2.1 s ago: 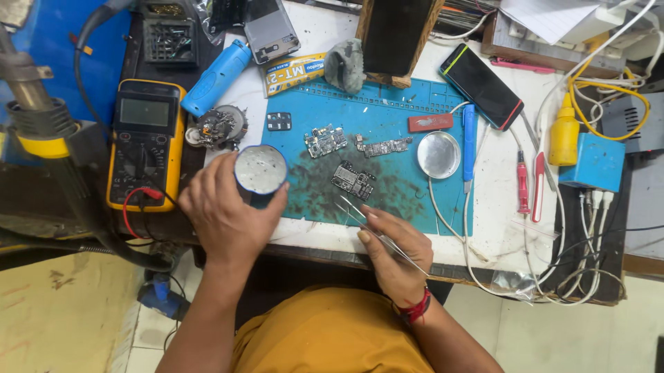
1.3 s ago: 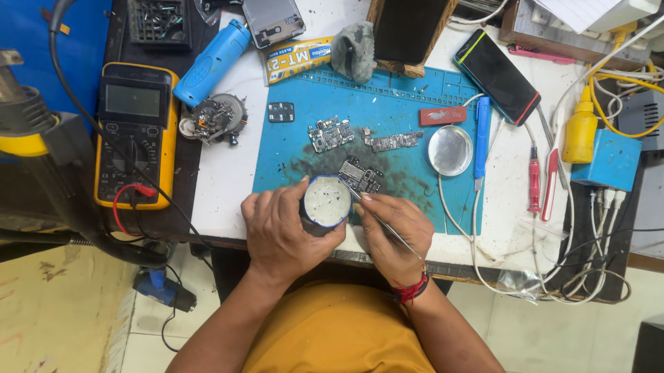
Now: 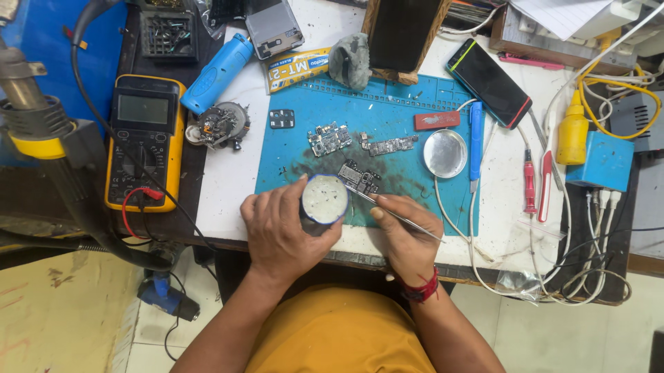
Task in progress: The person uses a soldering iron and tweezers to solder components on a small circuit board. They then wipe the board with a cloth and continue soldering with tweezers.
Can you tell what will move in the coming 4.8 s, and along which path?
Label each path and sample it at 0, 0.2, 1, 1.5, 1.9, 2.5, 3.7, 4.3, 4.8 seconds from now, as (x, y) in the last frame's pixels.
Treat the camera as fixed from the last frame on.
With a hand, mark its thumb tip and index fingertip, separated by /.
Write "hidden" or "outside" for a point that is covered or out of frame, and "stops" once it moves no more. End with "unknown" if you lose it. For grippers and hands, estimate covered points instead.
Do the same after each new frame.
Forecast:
round blue container with white paste: (324, 200) (300, 177) (293, 170) stops
metal tweezers: (394, 214) (411, 216) stops
left hand: (338, 218)/(302, 177) (316, 201)/(274, 153) (362, 218)/(352, 188) (362, 217)/(351, 189) (361, 216)/(351, 188) (361, 216)/(351, 189) (365, 211)/(359, 195) stops
right hand: (374, 214)/(379, 198) (395, 215)/(397, 200) (389, 211)/(392, 198) (390, 210)/(393, 197) (391, 209)/(393, 196) stops

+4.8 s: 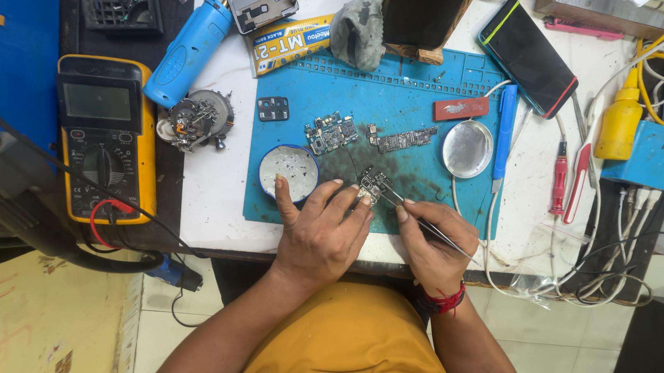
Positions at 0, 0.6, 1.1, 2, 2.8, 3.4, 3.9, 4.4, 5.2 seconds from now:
metal tweezers: (427, 223) (424, 231) (426, 231) (422, 228) (430, 225) (416, 285) (290, 186) (286, 188) (309, 208)
green soldering iron: hidden hidden hidden hidden hidden outside outside outside (513, 278)
right hand: (404, 210)/(409, 201) (399, 213)/(404, 206) (400, 212)/(406, 207) (398, 212)/(405, 205) (408, 211)/(414, 203) (402, 279)/(413, 264) outside outside (498, 238)/(501, 233)

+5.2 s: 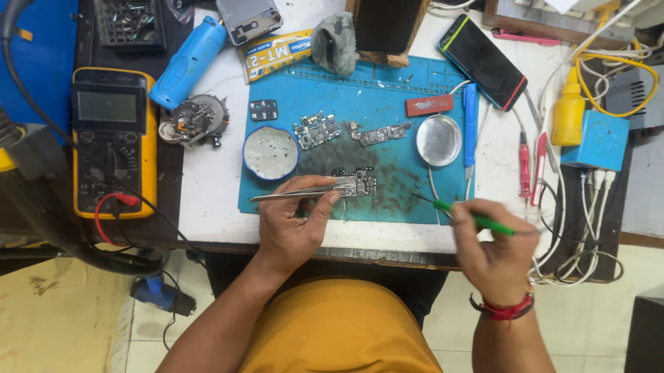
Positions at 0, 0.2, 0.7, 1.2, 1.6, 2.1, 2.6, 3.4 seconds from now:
green soldering iron: (472, 218) (465, 235) (387, 193) (407, 205) (411, 225) (407, 223) stops
right hand: (470, 211)/(473, 208) (451, 215)/(448, 213) (370, 202)/(377, 168) (401, 210)/(406, 187) (398, 217)/(403, 212) (393, 215)/(397, 211) stops

